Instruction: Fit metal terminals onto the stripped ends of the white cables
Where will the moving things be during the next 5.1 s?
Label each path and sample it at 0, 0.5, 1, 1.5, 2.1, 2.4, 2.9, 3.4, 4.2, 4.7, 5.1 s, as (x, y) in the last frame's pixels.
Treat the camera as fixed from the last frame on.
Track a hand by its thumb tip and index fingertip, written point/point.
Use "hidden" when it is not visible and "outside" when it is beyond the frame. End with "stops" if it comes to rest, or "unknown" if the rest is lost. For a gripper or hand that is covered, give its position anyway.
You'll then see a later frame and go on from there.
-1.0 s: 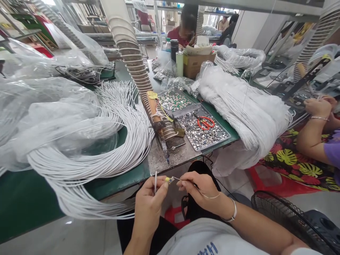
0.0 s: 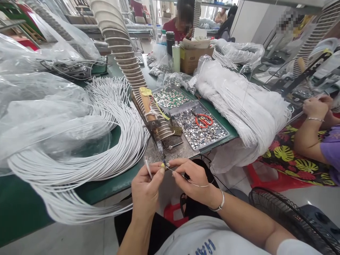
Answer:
thin solder wire: (197, 185) (195, 191) (198, 189) (196, 182) (196, 178) (197, 178) (196, 180) (208, 186) (205, 194) (204, 188) (204, 187)
single white cable: (120, 212) (120, 216) (120, 218) (121, 214) (121, 211) (123, 211) (122, 212) (128, 219) hidden hidden hidden
single white cable: (149, 170) (151, 177) (152, 173) (151, 169) (149, 166) (148, 167) (150, 171) (158, 194) (134, 225) (136, 218) (137, 214)
small metal terminal: (167, 165) (168, 172) (168, 170) (166, 166) (166, 163) (165, 163) (166, 167) (185, 197) hidden hidden hidden
left hand: (161, 169)/(160, 172) (163, 176)/(161, 180) (165, 174)/(163, 175) (165, 170)/(163, 172) (164, 167)/(160, 170) (163, 167)/(160, 169) (165, 171)/(160, 173) (165, 195)/(168, 191) (176, 206)/(178, 217) (178, 204)/(176, 204) (175, 201)/(173, 200)
right hand: (176, 175)/(177, 179) (176, 182)/(177, 186) (176, 180)/(176, 184) (176, 175)/(175, 179) (174, 171)/(173, 174) (174, 170)/(173, 175) (174, 175)/(174, 179) (189, 179)/(185, 181) (178, 205)/(180, 205) (179, 202)/(181, 201) (178, 200)/(179, 197)

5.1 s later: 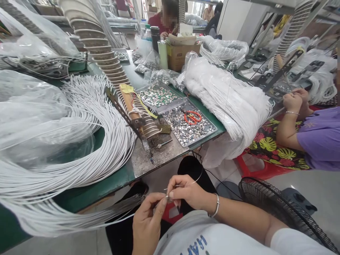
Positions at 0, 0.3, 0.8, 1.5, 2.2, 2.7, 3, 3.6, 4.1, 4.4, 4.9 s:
thin solder wire: (193, 183) (198, 178) (196, 129) (195, 186) (194, 191) (191, 190) (187, 183) (182, 178) (184, 182) (184, 183) (182, 176)
single white cable: (125, 218) (138, 208) (157, 194) (120, 224) (118, 224) (110, 221) (112, 217) stops
small metal terminal: hidden hidden hidden (167, 192) (167, 196) (161, 175) (158, 168) (154, 165) (156, 169) (156, 169) (154, 163)
right hand: (168, 198)/(169, 196) (173, 182)/(171, 182) (182, 127)/(182, 128) (168, 195)/(167, 193) (170, 195)/(166, 197) (169, 182)/(169, 184) (165, 175)/(166, 178) (161, 170)/(162, 175) (163, 177)/(163, 179) (162, 176)/(162, 179) (159, 169)/(159, 172)

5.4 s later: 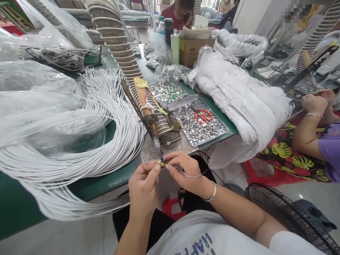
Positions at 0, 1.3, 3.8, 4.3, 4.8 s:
thin solder wire: (191, 176) (219, 193) hidden hidden (156, 212)
bundle of white cables: (54, 203) (54, 203) (36, 161) (67, 186) (93, 207)
left hand: (159, 166)/(155, 172) (82, 231)/(78, 236) (46, 105)/(63, 110) unknown
right hand: (169, 167)/(168, 170) (200, 186)/(203, 188) unknown

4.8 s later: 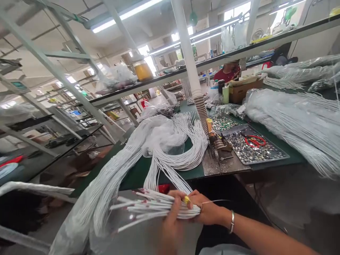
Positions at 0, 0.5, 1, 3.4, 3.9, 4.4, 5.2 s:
thin solder wire: (214, 201) (217, 185) (249, 210) hidden (261, 173) (249, 191) (250, 195)
bundle of white cables: (170, 191) (175, 172) (181, 170) hidden (182, 169) stops
small metal terminal: hidden hidden hidden hidden (235, 167) (227, 190) (226, 188)
left hand: (178, 197)/(183, 198) (192, 168)/(196, 173) (224, 206)/(222, 216) unknown
right hand: (185, 221)/(192, 216) (193, 207)/(202, 205) (226, 201)/(222, 199) (248, 143)/(248, 144) (238, 167)/(236, 168) (227, 190)/(227, 190) (229, 188)/(226, 190)

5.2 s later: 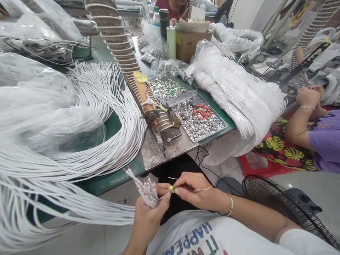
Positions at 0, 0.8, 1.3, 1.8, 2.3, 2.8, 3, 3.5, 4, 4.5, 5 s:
thin solder wire: (201, 189) (201, 181) (198, 173) (198, 174) (201, 182) (199, 183) (197, 176) (195, 169) (195, 170) (194, 175) (208, 179)
bundle of white cables: (80, 207) (71, 201) (72, 196) (79, 196) (72, 204) (70, 204) (69, 201) (72, 196) (73, 195) (78, 196) (63, 211)
single white cable: (165, 194) (158, 172) (156, 166) (158, 168) (159, 185) (158, 184) (156, 184) (156, 181) (156, 181) (157, 189) (168, 194)
small metal terminal: (174, 190) (169, 163) (166, 157) (168, 160) (170, 172) (167, 166) (166, 160) (165, 155) (165, 155) (166, 163) (185, 183)
left hand: (170, 193)/(171, 197) (164, 169)/(165, 171) (161, 162)/(163, 166) (163, 166)/(164, 168) (164, 176)/(163, 180) (162, 171)/(160, 176) (161, 165)/(159, 169) (159, 160)/(158, 165) (159, 161)/(158, 164) (162, 168)/(160, 172) (146, 182)/(152, 184)
right hand: (178, 191)/(175, 192) (179, 173)/(180, 177) (176, 164)/(177, 170) (177, 168)/(179, 172) (174, 174)/(174, 177) (176, 174)/(175, 178) (176, 168)/(176, 171) (174, 162)/(176, 166) (172, 162)/(174, 165) (174, 168)/(175, 171) (187, 178)/(189, 181)

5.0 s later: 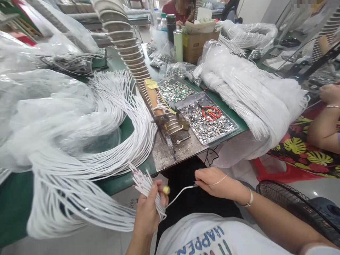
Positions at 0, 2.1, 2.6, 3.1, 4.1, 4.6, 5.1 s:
thin solder wire: (218, 182) (216, 129) (220, 128) (215, 181) (212, 191) (207, 183) (205, 176)
bundle of white cables: (88, 205) hidden (83, 206) (100, 203) (95, 205) (96, 199) (100, 195)
single white cable: (178, 195) hidden (185, 198) (186, 197) (182, 196) (178, 182) (177, 175)
small metal terminal: (195, 185) hidden (207, 189) hidden hidden hidden hidden
small metal terminal: hidden hidden hidden (185, 180) (181, 183) (177, 164) (176, 160)
right hand: (197, 180)/(199, 183) (199, 123)/(198, 124) (201, 120)/(202, 123) (187, 181)/(184, 181) (192, 183)/(182, 174) (184, 171)/(185, 174) (182, 164)/(182, 168)

